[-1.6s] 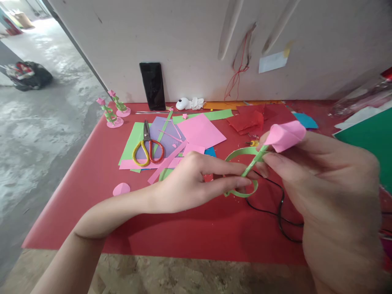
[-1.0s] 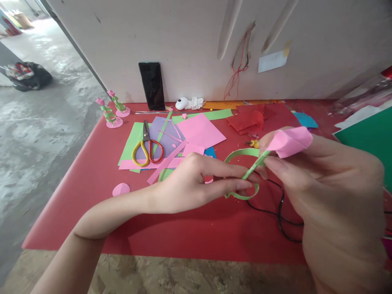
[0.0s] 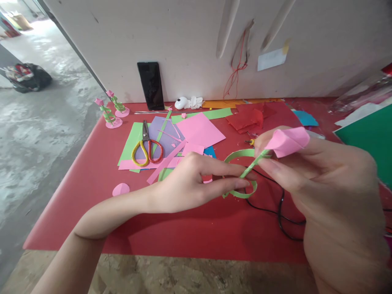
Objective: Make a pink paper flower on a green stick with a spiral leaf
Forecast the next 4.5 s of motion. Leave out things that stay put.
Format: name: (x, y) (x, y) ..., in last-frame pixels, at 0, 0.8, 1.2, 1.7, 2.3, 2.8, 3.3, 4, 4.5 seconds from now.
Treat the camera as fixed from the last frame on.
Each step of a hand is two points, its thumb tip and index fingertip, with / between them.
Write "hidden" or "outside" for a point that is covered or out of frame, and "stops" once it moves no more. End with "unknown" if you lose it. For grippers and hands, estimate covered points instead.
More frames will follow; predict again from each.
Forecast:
pink paper flower with green stem and spiral leaf: (262, 156) (262, 158) (263, 159) (263, 156) (264, 158) (272, 181) (267, 181) (271, 173) (249, 143)
left hand: (248, 185)/(251, 190) (248, 187)/(253, 193) (248, 186)/(254, 192) (249, 186)/(252, 190) (246, 184)/(247, 187) (224, 161)/(240, 163) (220, 156)/(238, 159) (225, 163)/(239, 168) (239, 167)/(239, 174)
right hand: (254, 156)/(262, 168) (251, 164)/(266, 172) (253, 159)/(267, 172) (256, 159)/(267, 170) (258, 156)/(267, 168) (304, 188)/(266, 182) (285, 165)/(270, 178) (303, 130)/(303, 137) unknown

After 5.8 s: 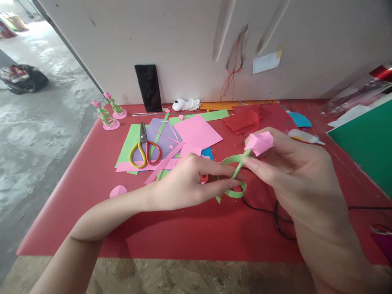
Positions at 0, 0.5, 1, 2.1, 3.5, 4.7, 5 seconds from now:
pink paper flower with green stem and spiral leaf: (244, 158) (233, 160) (229, 160) (229, 159) (238, 150) (218, 145) (213, 144)
left hand: (241, 183)/(240, 195) (227, 161)/(228, 164) (231, 159)/(223, 157) (231, 154)/(220, 150) (213, 140)/(209, 147) (219, 139)/(215, 146) (219, 135)/(213, 144)
right hand: (242, 159)/(248, 164) (231, 159)/(236, 162) (227, 159)/(233, 161) (230, 159)/(237, 165) (239, 149)/(245, 152) (227, 148)/(230, 153) (216, 157)/(217, 162)

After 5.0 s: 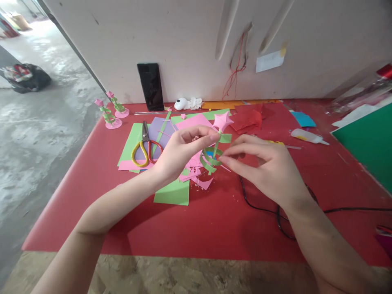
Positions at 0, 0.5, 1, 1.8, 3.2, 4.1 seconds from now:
pink paper flower with green stem and spiral leaf: (217, 143) (219, 143) (235, 135) (240, 132) (241, 132) (234, 128)
left hand: (223, 134)/(217, 143) (223, 134)/(219, 139) (209, 124)/(220, 119) (236, 158)/(222, 141) (234, 157)/(220, 157) (229, 149)/(218, 154)
right hand: (219, 156)/(220, 161) (213, 157)/(215, 162) (225, 149)/(226, 156) (227, 148)/(227, 155) (231, 146)/(228, 151) (289, 150)/(290, 147)

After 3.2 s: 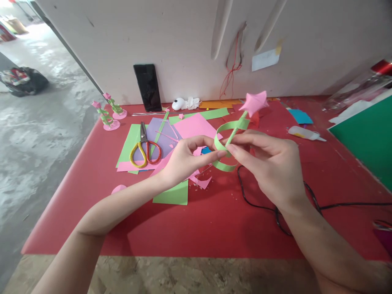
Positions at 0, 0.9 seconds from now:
pink paper flower with green stem and spiral leaf: (236, 131) (229, 127)
left hand: (230, 156)/(216, 156) (225, 147)/(214, 153)
right hand: (227, 145)/(224, 149) (286, 147)/(287, 144)

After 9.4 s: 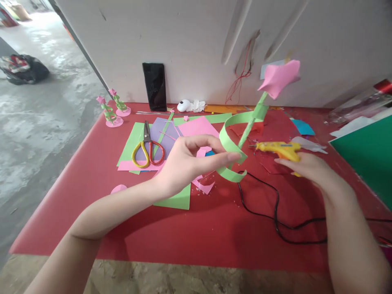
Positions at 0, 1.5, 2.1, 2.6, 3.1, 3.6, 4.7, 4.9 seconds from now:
pink paper flower with green stem and spiral leaf: (251, 124) (265, 131) (269, 133) (269, 134) (270, 133) (275, 139) (272, 138) (272, 140)
left hand: (241, 155)/(226, 163) (244, 173)/(238, 168) (247, 171)/(242, 168) (248, 170)/(243, 168) (240, 173)/(244, 168) (244, 175)/(244, 174) (247, 179)/(245, 176) (248, 177)/(244, 176)

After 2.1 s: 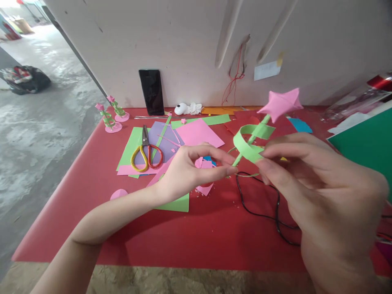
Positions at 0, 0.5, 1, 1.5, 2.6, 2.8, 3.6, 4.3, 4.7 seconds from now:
pink paper flower with green stem and spiral leaf: (257, 134) (257, 135) (259, 134) (264, 140) (261, 139) (261, 140) (260, 140) (263, 137) (260, 137)
left hand: (239, 171)/(235, 169) (240, 170)/(236, 168) (234, 174)/(237, 169) (237, 176)/(237, 174) (240, 179)/(238, 176) (241, 177)/(237, 177) (242, 177)/(235, 177) (240, 175)/(236, 172) (237, 176)/(236, 172)
right hand: (254, 157)/(258, 161) (255, 155)/(256, 158) (255, 152)/(257, 155) (244, 156)/(251, 143) (244, 155)/(250, 144) (240, 155)/(248, 142) (244, 156)/(270, 147) (256, 147)/(270, 138) (264, 147)/(288, 135)

